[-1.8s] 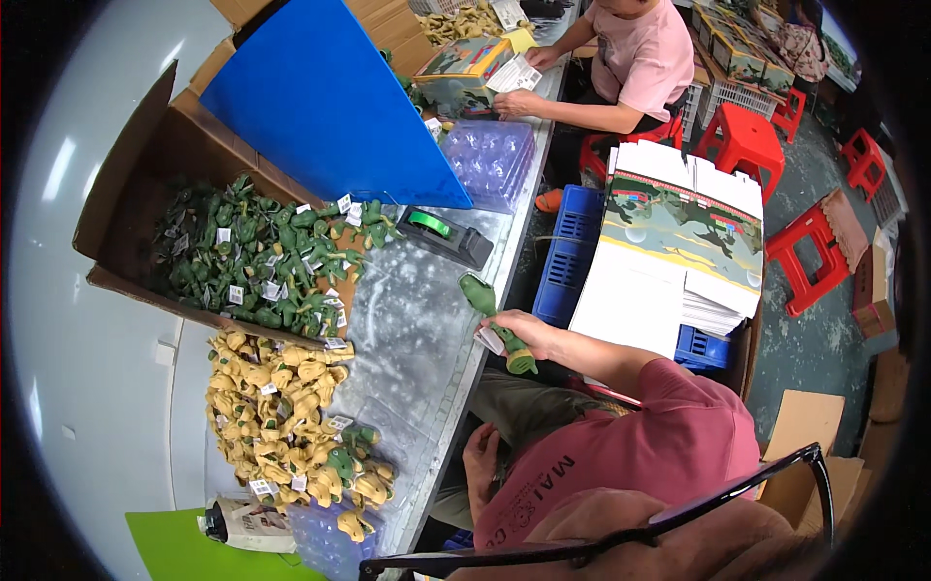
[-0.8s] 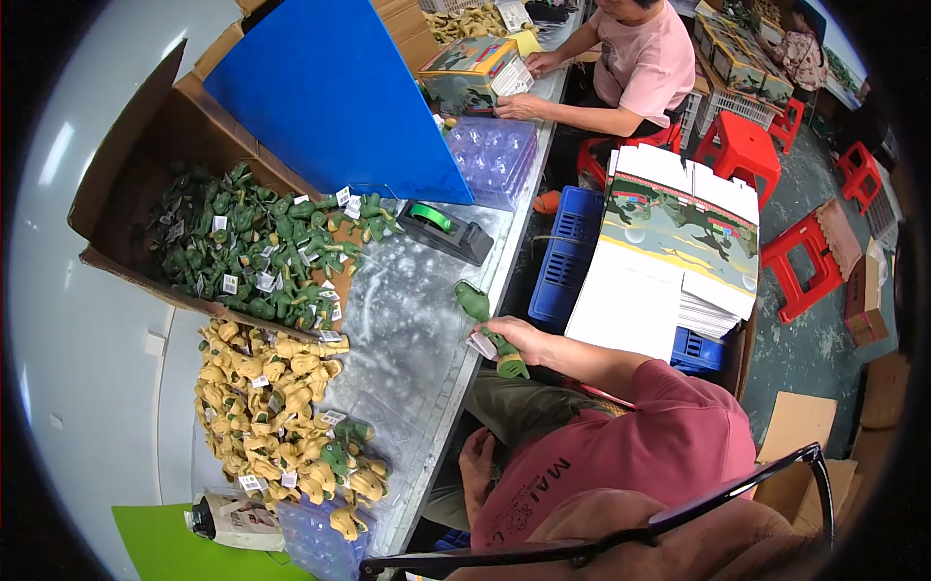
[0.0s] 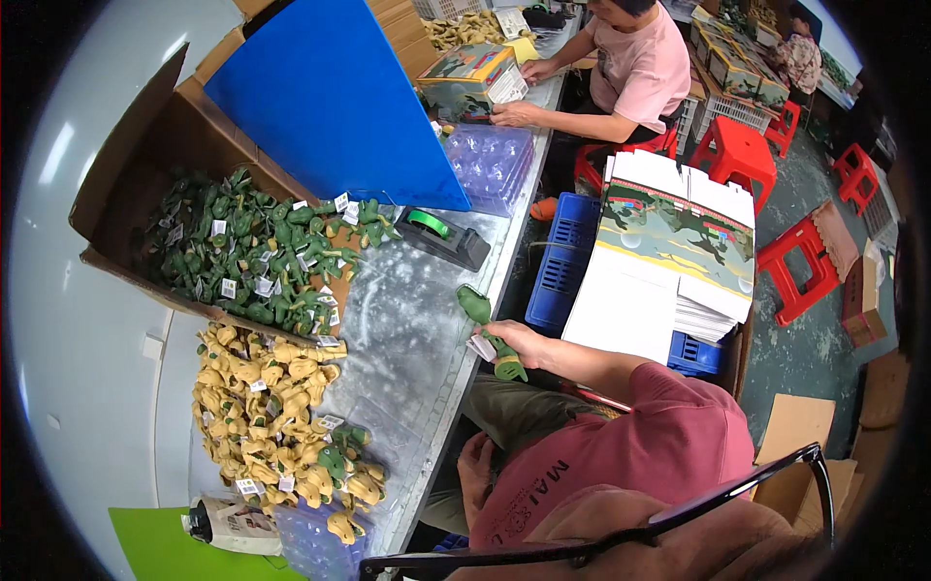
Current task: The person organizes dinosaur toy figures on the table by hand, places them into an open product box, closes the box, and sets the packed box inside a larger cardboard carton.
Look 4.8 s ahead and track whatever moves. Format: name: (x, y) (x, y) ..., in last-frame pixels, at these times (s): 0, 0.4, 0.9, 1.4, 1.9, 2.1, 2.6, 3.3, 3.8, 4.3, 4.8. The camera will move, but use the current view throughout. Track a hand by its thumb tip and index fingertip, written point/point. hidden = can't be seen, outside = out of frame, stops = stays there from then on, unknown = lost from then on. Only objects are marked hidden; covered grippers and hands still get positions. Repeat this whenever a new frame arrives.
green toy dinosaur: (490, 333) (471, 339) (379, 387) (350, 397) (373, 448) (370, 451) (368, 457) (372, 423) (364, 457) (375, 456) (364, 462)
left hand: (489, 443)/(484, 435) (470, 449)/(463, 441) (424, 464)/(416, 458) (426, 449)/(404, 446) (424, 452)/(402, 450) (423, 454)/(399, 453) (423, 452)/(396, 454) (422, 450)/(398, 452) (421, 451)/(391, 453) (429, 454)/(404, 453) (420, 455)/(402, 454)
right hand: (481, 326)/(470, 333) (470, 314)/(462, 330) (388, 355)/(384, 366) (354, 385)/(350, 378) (380, 441)/(365, 435) (383, 441)/(364, 439) (390, 441)/(367, 435) (403, 414)/(374, 405) (395, 440)/(359, 425) (400, 441)/(381, 439) (386, 453)/(368, 446)

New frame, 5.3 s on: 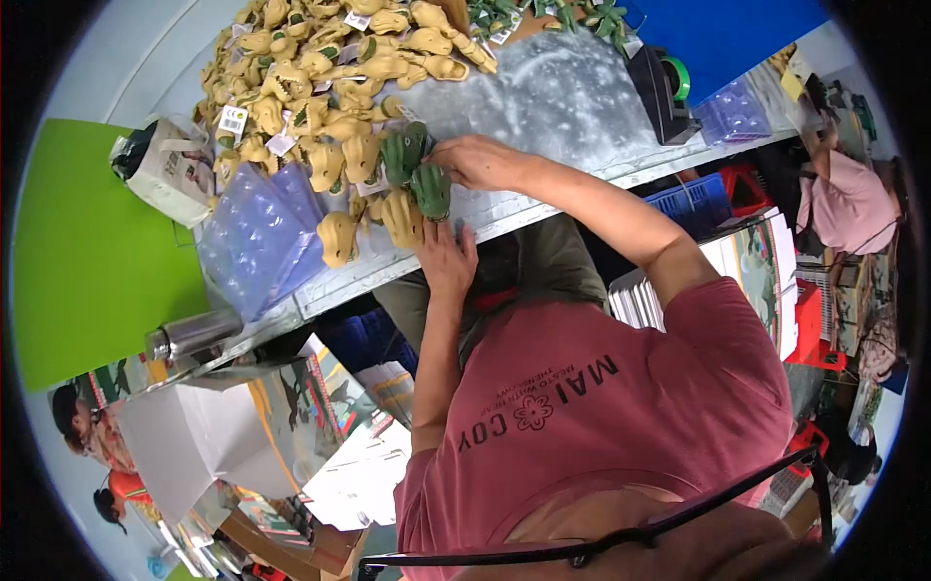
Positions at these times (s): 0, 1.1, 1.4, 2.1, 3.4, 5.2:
green toy dinosaur: hidden hidden hidden hidden (538, 71) (467, 128)
left hand: (466, 230)/(442, 205) (457, 214)/(431, 192) (458, 220)/(433, 195) (452, 221)/(427, 195) (459, 218)/(435, 192) (462, 211)/(446, 206)
right hand: (458, 176)/(430, 168) (437, 156)/(431, 149) (434, 150)/(430, 143) (478, 68)/(480, 48) (555, 88)/(560, 61) (467, 131)/(453, 112)

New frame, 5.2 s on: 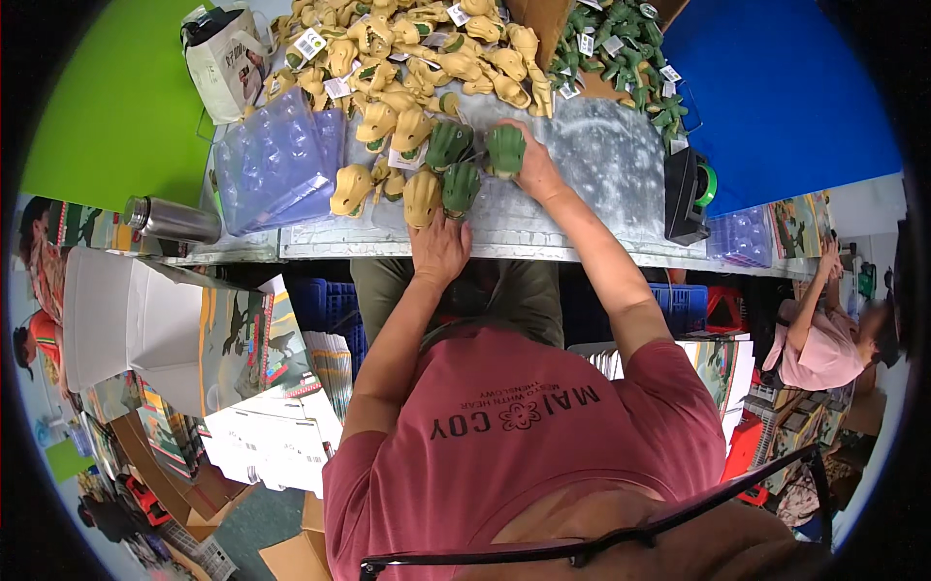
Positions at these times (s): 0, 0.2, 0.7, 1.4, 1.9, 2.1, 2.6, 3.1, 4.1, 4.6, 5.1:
green toy dinosaur: (505, 151) (507, 151) (508, 176) (508, 138) (507, 145) (509, 147) (525, 136) stops
green toy dinosaur: hidden hidden hidden hidden hidden hidden hidden hidden (582, 121) (571, 131) (605, 162)
left hand: (466, 223)/(454, 213) (465, 225)/(454, 216) (466, 224)/(455, 214) (466, 225)/(456, 204) (460, 229)/(451, 197) (456, 229)/(447, 198) (443, 238)/(442, 203) (450, 237)/(447, 199) (479, 219)/(465, 185) (485, 228)/(477, 193) (485, 228)/(478, 194)
right hand: (503, 154)/(498, 132) (499, 158)/(494, 134) (502, 173)/(490, 155) (509, 156)/(495, 139) (509, 159)/(505, 125) (510, 153)/(506, 126) (509, 158)/(501, 139) (529, 151)/(521, 138) (618, 128)/(620, 122) (603, 154)/(599, 137) (577, 180)/(576, 153)

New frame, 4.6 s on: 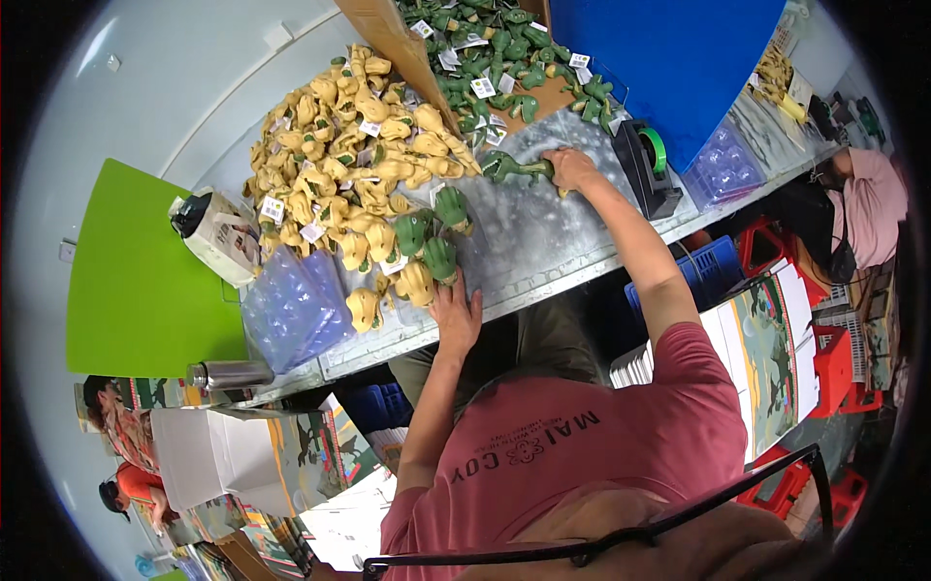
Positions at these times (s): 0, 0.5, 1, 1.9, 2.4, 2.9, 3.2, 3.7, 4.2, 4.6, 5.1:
green toy dinosaur: (521, 168) (537, 192) (523, 221) (490, 261) (474, 294) (471, 270) (462, 282) (472, 269) (466, 283) (457, 280) (464, 274)
right hand: (557, 174)/(548, 159) (530, 216)/(521, 192) (522, 201)/(509, 204) (474, 248)/(469, 229) (483, 262)/(463, 245) (480, 261)/(463, 238) (479, 262)/(462, 240) (482, 258)/(474, 239) (485, 264)/(465, 245) (476, 263)/(458, 242) (479, 264)/(469, 252)

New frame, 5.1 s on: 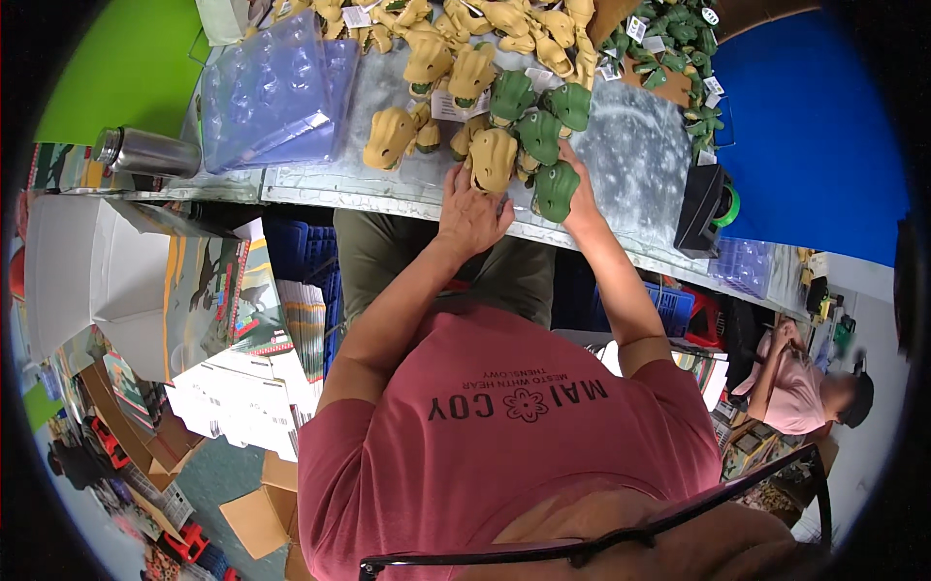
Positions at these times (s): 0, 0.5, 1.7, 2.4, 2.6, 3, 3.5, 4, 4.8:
green toy dinosaur: (554, 189) (568, 184) (572, 175) (604, 180) stops
left hand: (509, 204)/(506, 175) (509, 201)/(511, 165) (496, 207)/(493, 180) (498, 209)/(493, 164) (494, 209)/(494, 165) (511, 207)/(500, 162) (492, 243)/(493, 203) (230, 240)/(216, 219) (120, 329)/(122, 324)
right hand: (528, 173)/(525, 154) (527, 167)/(532, 143) (529, 167)/(532, 131) (550, 175)/(556, 161) (548, 173)/(552, 160) (555, 173)/(561, 159) (564, 186)/(575, 167) (573, 179)/(575, 159) (516, 207)/(550, 173)

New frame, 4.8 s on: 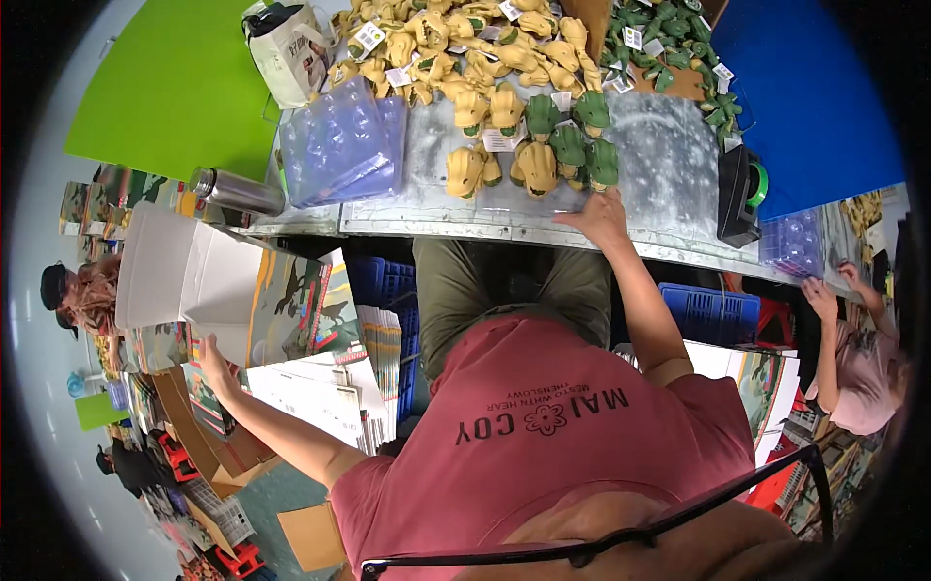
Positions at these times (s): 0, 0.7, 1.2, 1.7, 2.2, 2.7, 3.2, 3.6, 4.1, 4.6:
green toy dinosaur: (569, 150) (569, 150) (569, 150) (569, 150) (566, 148) (571, 146) (567, 151) (618, 161) (686, 188) (702, 196)
green toy dinosaur: (592, 113) (592, 113) (592, 113) (592, 113) (590, 112) (594, 109) (591, 114) (631, 126) (698, 154) (713, 162)
green toy dinosaur: (602, 164) (602, 164) (602, 164) (602, 164) (599, 166) (604, 161) (601, 165) (648, 179) (710, 207) (722, 216)
clear plastic tray of toy dinosaurs: (535, 161) (535, 161) (535, 161) (535, 161) (538, 155) (540, 153) (538, 154) (579, 164) (644, 180) (660, 187)
open dinosaur-print product box with white interior: (225, 295) (231, 301) (232, 297) (230, 300) (264, 297) (285, 295) (313, 271) (347, 240) (444, 163) (469, 111)
left hand: (206, 334)/(209, 333) (211, 335)/(210, 332) (214, 342)/(210, 336) (207, 360)/(204, 346) (221, 359)/(210, 343) (239, 362)/(227, 342) (260, 346)/(249, 320) (274, 317)/(263, 289) (340, 213)/(341, 175) (382, 116)/(385, 88)
right hand: (557, 220)/(583, 186) (539, 190)/(534, 151) (526, 197)/(521, 161) (604, 193)/(615, 181) (579, 188)/(599, 180) (586, 178)/(600, 164) (584, 176)/(586, 161) (618, 187)/(626, 169) (668, 205)/(676, 196) (680, 210)/(687, 206)

